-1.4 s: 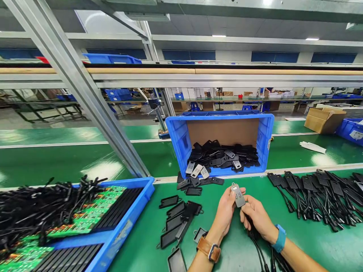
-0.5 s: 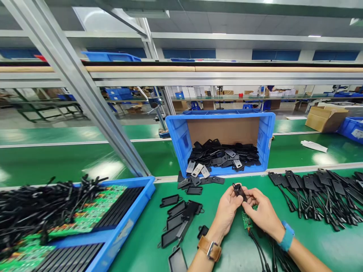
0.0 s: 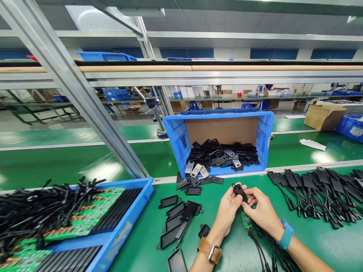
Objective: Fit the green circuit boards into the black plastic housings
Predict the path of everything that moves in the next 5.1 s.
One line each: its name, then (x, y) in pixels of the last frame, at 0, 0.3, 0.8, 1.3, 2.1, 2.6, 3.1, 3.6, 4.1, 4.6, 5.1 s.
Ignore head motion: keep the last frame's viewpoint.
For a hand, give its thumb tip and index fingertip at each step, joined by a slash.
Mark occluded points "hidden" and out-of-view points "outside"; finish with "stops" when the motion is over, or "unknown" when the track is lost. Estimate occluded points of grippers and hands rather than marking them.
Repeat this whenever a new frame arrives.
closed black housing with cables: (240, 193) (239, 195) (239, 194) (257, 183) (277, 170) stops
black plastic housing base: (193, 207) (193, 207) (193, 207) (193, 207) hidden hidden (238, 195) (243, 205) (237, 203) (237, 203) (237, 200)
green circuit board with cables: hidden hidden hidden (258, 209) (258, 209) (259, 213) (251, 208) (253, 208) (257, 200) (250, 197) (248, 194)
left hand: (243, 196)/(242, 184) (240, 193)/(241, 187) (241, 193)/(242, 189) (239, 192)/(239, 192) (199, 205)/(197, 200) (204, 194)/(204, 188) (233, 190)/(232, 184) (243, 194)/(243, 196) (238, 191)/(245, 196) (247, 197)/(248, 200) (251, 199)/(248, 191)
right hand: (244, 203)/(242, 198) (241, 201)/(242, 201) (241, 200)/(242, 206) unknown

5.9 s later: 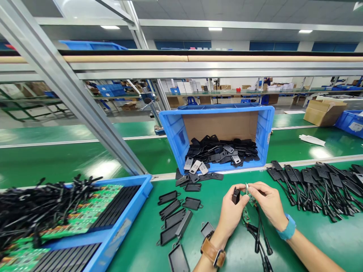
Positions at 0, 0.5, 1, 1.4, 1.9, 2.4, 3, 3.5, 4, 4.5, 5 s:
black plastic housing base: (236, 196) (237, 197) (233, 195) (230, 196) (226, 194) (234, 198) (237, 200) stops
green circuit board with cables: (247, 190) (249, 191) (240, 189) (235, 190) (232, 188) (242, 192) (239, 197) stops
left hand: (249, 195)/(247, 189) (251, 197)/(248, 190) (244, 192)/(241, 186) (235, 187)/(235, 185) (233, 186)/(232, 183) (240, 190)/(242, 191) (235, 186)/(242, 186) (237, 187)/(242, 186) (240, 190)/(243, 187) stops
right hand: (250, 189)/(246, 189) (252, 188)/(252, 193) (267, 171)/(266, 176) (257, 170)/(260, 166) (240, 203)/(239, 192) (248, 199)/(246, 200) (245, 205)/(242, 205) (245, 208)/(241, 208) (247, 204)/(241, 202) (248, 205)/(242, 205) (248, 207)/(240, 202)

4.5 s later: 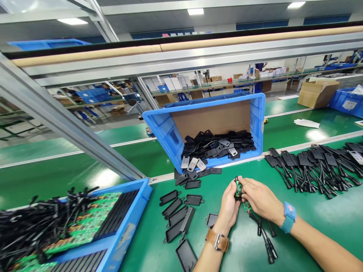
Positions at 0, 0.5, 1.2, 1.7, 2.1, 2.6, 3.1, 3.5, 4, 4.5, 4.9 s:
black plastic housing base: (238, 190) (238, 192) (232, 185) (229, 186) (229, 185) (230, 186) (232, 186) stops
green circuit board with cables: (239, 188) (239, 190) (232, 183) (228, 185) (228, 184) (230, 185) (232, 186) stops
left hand: (237, 181)/(241, 179) (238, 181)/(241, 178) (238, 182)/(236, 176) (233, 182)/(231, 177) (233, 182)/(231, 177) (233, 183)/(232, 178) (236, 184)/(234, 179) (235, 183)/(233, 179) (235, 183)/(232, 178) (236, 183)/(235, 179) (237, 182)/(237, 178)
right hand: (246, 195)/(241, 196) (247, 196)/(239, 193) (241, 196)/(240, 199) (236, 197)/(241, 205) (238, 196)/(241, 202) (237, 196)/(242, 201) (238, 196)/(244, 202) (240, 197)/(246, 203) (239, 197)/(244, 200) (239, 195)/(241, 198) (239, 195)/(238, 195)

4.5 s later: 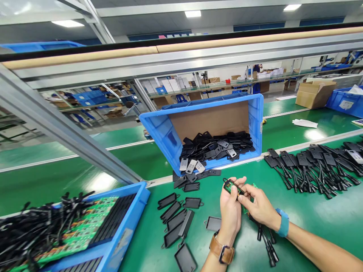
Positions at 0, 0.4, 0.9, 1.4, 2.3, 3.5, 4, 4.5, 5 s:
black plastic housing base: (233, 188) (234, 187) (221, 185) (235, 182) (241, 173) (236, 183) stops
green circuit board with cables: (232, 187) (233, 186) (221, 184) (235, 181) (241, 172) (235, 182) hidden hidden hidden
flat black housing lid: (215, 172) (215, 172) (215, 172) (215, 172) (224, 192) hidden (233, 184) stops
left hand: (235, 185)/(234, 180) (237, 184)/(236, 179) (225, 181)/(225, 178) (230, 180)/(233, 177) (229, 188)/(219, 184) unknown
right hand: (238, 196)/(241, 200) (239, 196)/(238, 197) (243, 187)/(245, 195) (240, 193)/(246, 201) (244, 183)/(248, 191) (238, 192)/(244, 199) stops

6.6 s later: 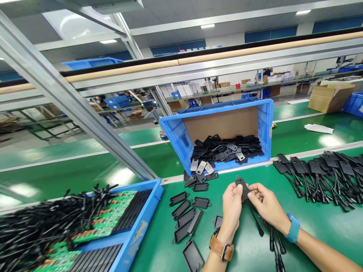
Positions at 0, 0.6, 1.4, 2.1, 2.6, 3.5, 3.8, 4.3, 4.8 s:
black plastic housing base: (243, 190) (243, 189) (241, 188) (241, 190) (247, 189) (261, 170) (285, 161) (284, 157) (284, 157)
flat black housing lid: (242, 190) (243, 188) (240, 188) (241, 190) (246, 188) (261, 169) (285, 161) (284, 157) (284, 157)
black plastic housing base: (201, 187) (201, 187) (201, 187) (201, 187) (201, 187) (201, 187) (201, 187) (201, 186) (220, 189)
left hand: (243, 184)/(244, 184) (242, 185)/(247, 183) (243, 187)/(244, 186) (245, 186)/(244, 187) (242, 184)/(245, 182) (235, 182)/(244, 181) (235, 187)/(235, 182) (215, 189)/(209, 188) (243, 192)/(246, 197)
right hand: (248, 193)/(248, 192) (247, 193)/(243, 193) (247, 197)/(243, 192) (246, 197)/(245, 201) (253, 185)/(251, 196) (265, 177)/(265, 174) (288, 166)/(292, 166) (272, 173)/(272, 174) (260, 207)/(261, 206)

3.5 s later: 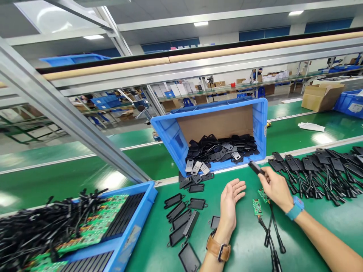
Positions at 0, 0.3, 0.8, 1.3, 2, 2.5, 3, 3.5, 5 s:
black plastic housing base: (256, 169) (279, 160) (279, 156) stops
flat black housing lid: (256, 168) (279, 159) (279, 156) stops
green circuit board with cables: (257, 208) (257, 208) (257, 208) (257, 213) (250, 198) (248, 188) (248, 187) (241, 188) (239, 186)
black plastic housing base: (196, 188) (196, 188) (196, 187) (216, 190) stops
left hand: (231, 182)/(239, 181) (230, 187)/(230, 182) (211, 190)/(205, 189) (239, 191)/(242, 196) (249, 189)/(259, 187) (252, 191)/(249, 179) (252, 192)/(249, 180) (247, 187)/(246, 181) (239, 183)/(240, 179)
right hand: (261, 176)/(260, 173) (283, 165)/(286, 165) (267, 172)/(268, 172) (256, 206)/(257, 205) (252, 190)/(248, 189) (252, 188)/(247, 187) (252, 187)/(251, 190) (259, 177)/(259, 181) (248, 198)/(243, 193)

